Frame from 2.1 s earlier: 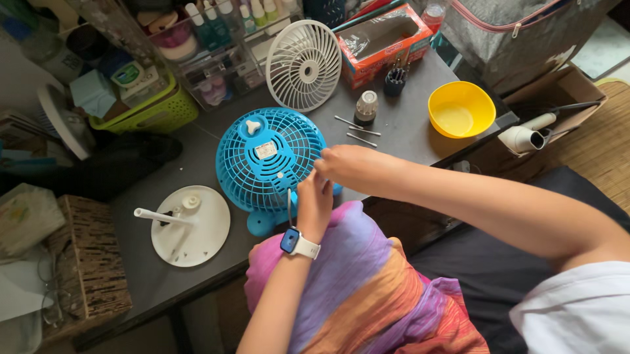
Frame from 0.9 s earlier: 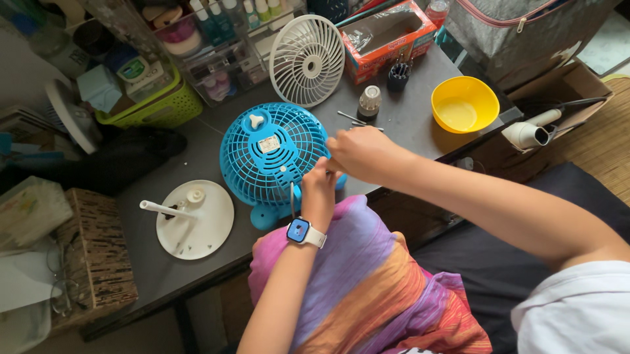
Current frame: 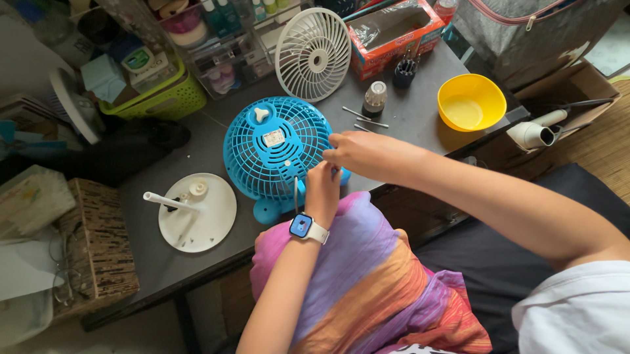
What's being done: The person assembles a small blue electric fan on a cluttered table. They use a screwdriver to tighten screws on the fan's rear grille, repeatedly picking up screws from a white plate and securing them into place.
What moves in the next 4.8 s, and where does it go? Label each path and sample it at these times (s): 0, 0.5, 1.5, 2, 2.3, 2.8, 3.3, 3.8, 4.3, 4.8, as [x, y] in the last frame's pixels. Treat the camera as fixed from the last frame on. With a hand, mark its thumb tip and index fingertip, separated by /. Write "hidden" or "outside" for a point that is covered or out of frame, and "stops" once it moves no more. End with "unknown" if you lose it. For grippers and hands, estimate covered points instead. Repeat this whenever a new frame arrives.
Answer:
blue electric fan: [278, 151] [277, 150] [277, 152] [264, 153] stops
orange and green screwdriver: hidden hidden [386, 124] [247, 191] [245, 191] [241, 203] [243, 212] hidden hidden hidden
left hand: [342, 167]/[340, 164] [345, 172]/[338, 160] [283, 210]/[278, 203] [262, 227]/[246, 205] [261, 221]/[244, 200] [259, 219]/[246, 204] [251, 216]/[245, 204] [255, 217]/[248, 205] [259, 211]/[247, 208] [255, 209]/[244, 203]
right hand: [346, 166]/[338, 160] [345, 169]/[347, 163] [387, 129]/[385, 114] [244, 199]/[245, 189] [242, 202]/[245, 193] [241, 217]/[242, 203] [247, 221]/[241, 194] [246, 213]/[252, 198] [251, 211]/[262, 205] [242, 226]/[242, 204]

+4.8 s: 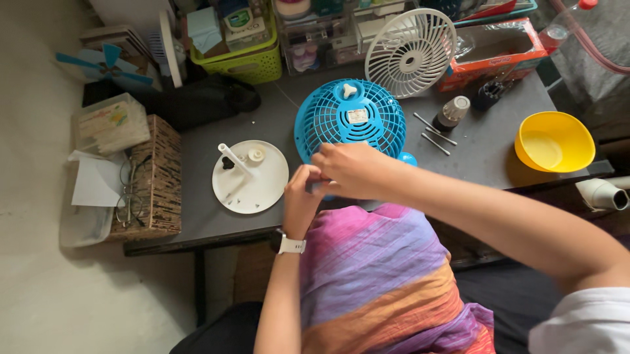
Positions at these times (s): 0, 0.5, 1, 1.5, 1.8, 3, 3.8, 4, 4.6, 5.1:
orange and green screwdriver: hidden hidden hidden hidden hidden hidden [468, 139] [458, 171] [445, 163] [445, 163]
left hand: [329, 182]/[321, 172] [330, 184]/[322, 172] [331, 186]/[328, 173] [330, 184]/[327, 176] [331, 183]/[324, 170] [329, 180]/[325, 169] [337, 198]/[318, 176] [338, 195]/[319, 172] [340, 192]/[318, 170] [337, 190]/[315, 167]
right hand: [322, 192]/[327, 172] [332, 193]/[312, 181] [334, 192]/[329, 189] [328, 182]/[321, 181] [323, 184]/[329, 173] [323, 190]/[326, 170] [476, 151]/[483, 141] [460, 179]/[466, 173] [397, 179]/[413, 148] [396, 176]/[409, 150]

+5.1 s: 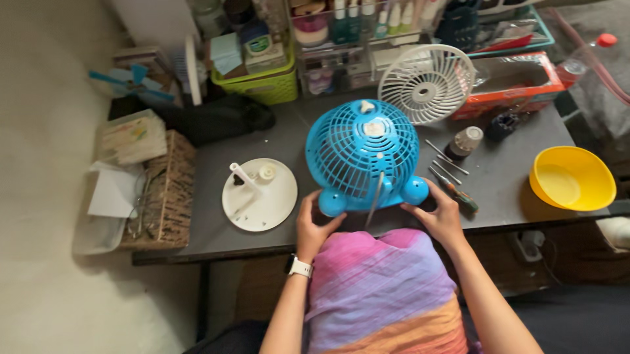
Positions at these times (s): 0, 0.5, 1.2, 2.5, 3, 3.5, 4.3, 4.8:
small white dome cap: hidden hidden hidden [327, 207] [327, 208] [320, 200] [262, 218] [272, 195]
left hand: [343, 216]/[322, 192] [338, 215]/[321, 189] [339, 215]/[321, 190] [339, 205]/[314, 186] [340, 211]/[317, 184] [331, 212]/[316, 186] [259, 221]/[248, 213] [274, 185]/[265, 168]

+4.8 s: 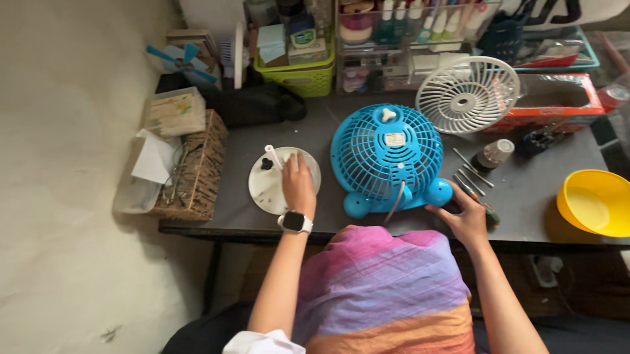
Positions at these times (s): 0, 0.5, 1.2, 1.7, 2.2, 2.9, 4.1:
blue electric fan: [388, 158] [395, 153] [409, 141] [419, 144] [412, 144] [406, 149] [401, 151]
orange and green screwdriver: [485, 210] [485, 210] [485, 210] [485, 210] [485, 210] [494, 206] [469, 211]
small white dome cap: [301, 181] [314, 164] stops
left hand: [306, 168]/[299, 151] [474, 210]/[483, 177] [464, 192]/[485, 170] [468, 199]/[487, 172] [465, 199]/[488, 174] [455, 201]/[474, 173] [451, 184]/[462, 151]
right hand: [428, 208]/[441, 181] [445, 202]/[456, 171] [473, 183]/[447, 181] [465, 202]/[467, 170] [460, 206]/[462, 180] [503, 207]/[515, 197] [471, 202]/[474, 179]

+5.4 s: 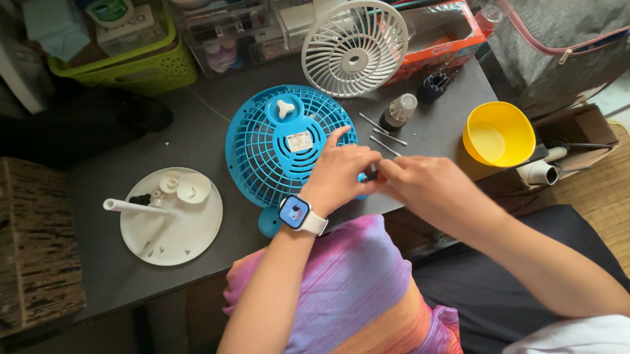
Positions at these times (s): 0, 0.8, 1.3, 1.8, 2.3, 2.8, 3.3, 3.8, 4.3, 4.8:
blue electric fan: [291, 150] [291, 150] [291, 150] [290, 152] [303, 147] [309, 142] stops
orange and green screwdriver: [374, 172] hidden hidden [419, 159] [403, 165] [388, 166] stops
left hand: [375, 186]/[376, 169] [370, 186]/[376, 172] [374, 182]/[377, 167] [362, 194]/[368, 171] [360, 189]/[365, 176] [376, 190]/[387, 156] [373, 193]/[391, 157] [375, 189]/[385, 164] [372, 192]/[379, 166] [381, 190]/[385, 163]
right hand: [379, 194]/[385, 175] [398, 194]/[375, 184] [388, 194]/[371, 184] [431, 178]/[430, 155] [418, 181]/[425, 169] [372, 197]/[372, 151] [373, 192]/[369, 155] stops

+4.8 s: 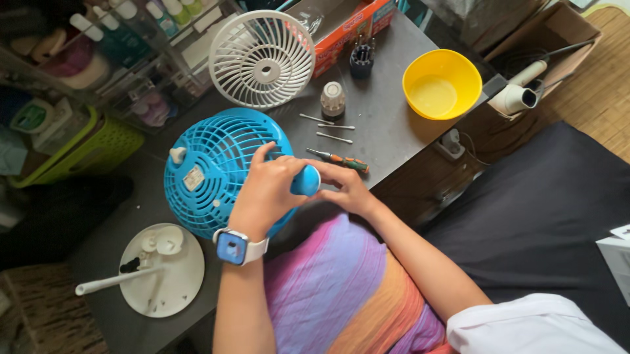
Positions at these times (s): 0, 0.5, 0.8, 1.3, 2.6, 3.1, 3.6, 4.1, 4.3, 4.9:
blue electric fan: [230, 174] [226, 181] [209, 180] [233, 171] [225, 184] [223, 185] [225, 185] [225, 186] [222, 183] [193, 162]
orange and green screwdriver: [340, 160] [340, 160] [340, 160] [346, 141] [297, 129] [282, 127] [270, 133] [276, 129] [275, 129] hidden
left hand: [313, 194]/[306, 168] [323, 202]/[312, 184] [249, 145]/[233, 125] [264, 100]/[254, 93] [281, 147]/[289, 146] [281, 148]/[289, 144] [281, 147]/[287, 141] [282, 146]/[290, 145] [281, 142]/[291, 140] [269, 140]/[280, 133]
right hand: [318, 195]/[307, 162] [317, 205]/[308, 178] [316, 202]/[305, 175] [343, 147]/[348, 135] [287, 130]/[279, 100] [265, 130]/[253, 102] [247, 139]/[244, 111] [275, 130]/[260, 116] [287, 133]/[250, 129] [262, 124]/[244, 107]

